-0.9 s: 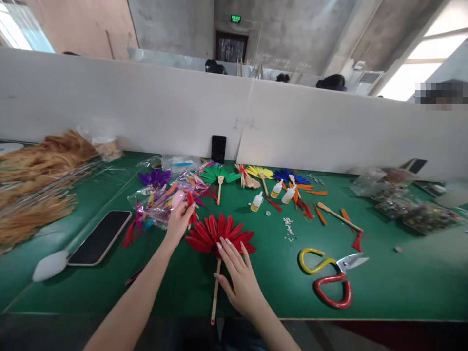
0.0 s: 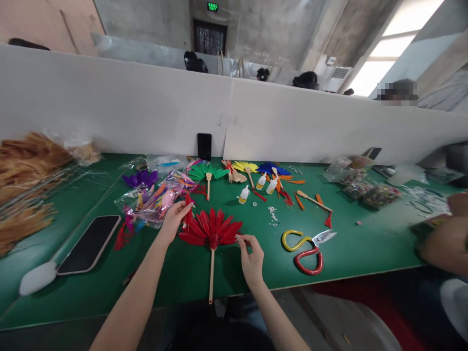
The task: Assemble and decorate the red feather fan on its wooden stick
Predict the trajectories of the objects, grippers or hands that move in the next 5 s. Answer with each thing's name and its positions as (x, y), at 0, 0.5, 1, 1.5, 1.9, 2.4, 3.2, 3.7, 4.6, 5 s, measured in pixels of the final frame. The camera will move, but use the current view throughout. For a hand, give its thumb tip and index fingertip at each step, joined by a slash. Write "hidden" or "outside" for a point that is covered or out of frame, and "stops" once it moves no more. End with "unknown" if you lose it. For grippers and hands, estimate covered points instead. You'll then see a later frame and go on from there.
red feather: (187, 207) (189, 209) (186, 210) (182, 211) (178, 219) hidden hidden (213, 223) hidden hidden
small glue bottle with yellow label: (244, 195) (244, 195) (244, 195) (244, 194) (238, 219) (235, 229) (228, 221) (225, 220) stops
left hand: (193, 206)/(192, 207) (194, 208)/(192, 209) (192, 208)/(190, 208) (189, 212)/(189, 211) (192, 220)/(193, 216) (210, 220)/(214, 219) (228, 232)/(226, 219) (228, 232)/(227, 212) (233, 229)/(231, 225) (232, 228)/(230, 225)
right hand: (242, 239)/(238, 240) (238, 238)/(237, 241) (246, 232)/(241, 236) (240, 196)/(244, 190) (235, 222)/(235, 209) (229, 233)/(230, 232) (216, 228)/(222, 229) (222, 230)/(222, 228) stops

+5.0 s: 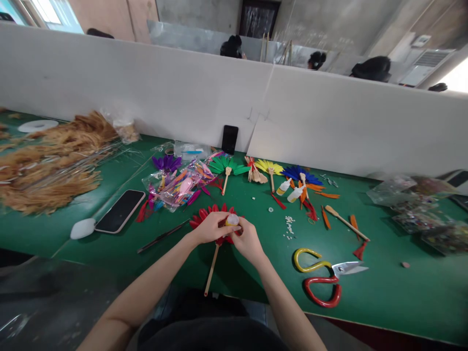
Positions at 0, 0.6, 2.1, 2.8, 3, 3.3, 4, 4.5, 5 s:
red feather: hidden hidden hidden (179, 220) (187, 218) (188, 224) (192, 235) (225, 241) (268, 219)
small glue bottle with yellow label: (232, 221) (230, 222) (249, 213) (263, 208) (258, 207) (271, 204) (261, 206) stops
left hand: (239, 229)/(238, 225) (238, 229)/(237, 225) (208, 206)/(212, 199) (189, 214)/(195, 221) (195, 211)/(204, 218) (194, 211)/(204, 223) (197, 219)/(201, 224) (236, 236)/(244, 234) (217, 280)/(228, 274)
right hand: (232, 230)/(227, 224) (231, 230)/(227, 225) (244, 217)/(242, 210) (270, 212)/(261, 212) (263, 215)/(256, 208) (276, 209)/(263, 203) (256, 212)/(269, 201) (217, 254)/(222, 264) (254, 219)/(253, 221)

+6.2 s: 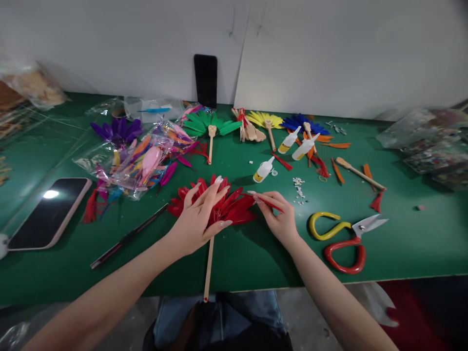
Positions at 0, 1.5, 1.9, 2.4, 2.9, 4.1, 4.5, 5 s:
red feather: (265, 202) (262, 199) (262, 199) (254, 197) stops

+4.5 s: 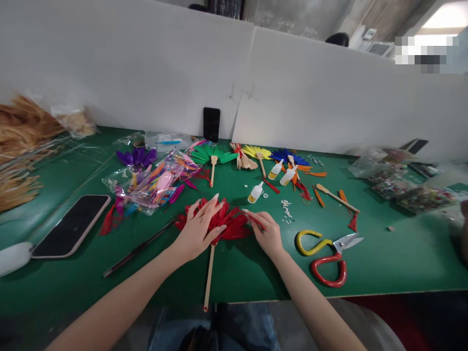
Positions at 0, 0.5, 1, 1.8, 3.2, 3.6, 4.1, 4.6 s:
red feather: (249, 215) (249, 215) (249, 215) (249, 215) (239, 207) (233, 215) stops
right hand: (252, 219)/(244, 211) (252, 218)/(245, 210) (253, 218)/(246, 211) (254, 218)/(246, 210) (235, 208)/(234, 213) (236, 212)/(231, 210) (232, 213)/(228, 209) (231, 214)/(229, 203)

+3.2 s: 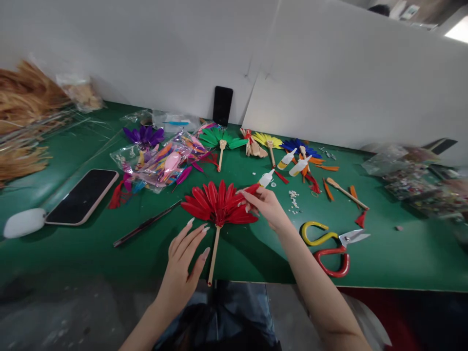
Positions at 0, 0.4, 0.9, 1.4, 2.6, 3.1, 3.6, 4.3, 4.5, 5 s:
red feather: (247, 192) (239, 199) (237, 200) (239, 199) (240, 200) (241, 198) (239, 201) (237, 198) stops
left hand: (202, 252)/(209, 232) (204, 251)/(211, 230) (206, 252)/(212, 231) (212, 241)/(216, 216) unknown
right hand: (243, 192)/(241, 197) (243, 196)/(238, 195) (239, 198)/(235, 194) (237, 199)/(236, 188) (246, 194)/(240, 192) (251, 192)/(244, 189) (245, 194)/(247, 200) (243, 187)/(244, 192) stops

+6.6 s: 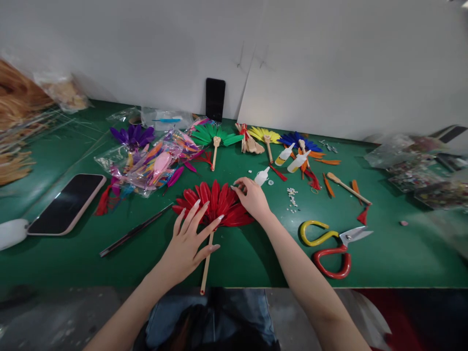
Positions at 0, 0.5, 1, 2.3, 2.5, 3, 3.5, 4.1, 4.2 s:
right hand: (235, 188)/(234, 186) (236, 187)/(234, 185) (244, 184)/(238, 183) (240, 187)/(236, 187) (241, 186)/(237, 187) (249, 184)/(243, 184) (248, 205)/(241, 192) (255, 206)/(250, 212) (253, 205)/(250, 211)

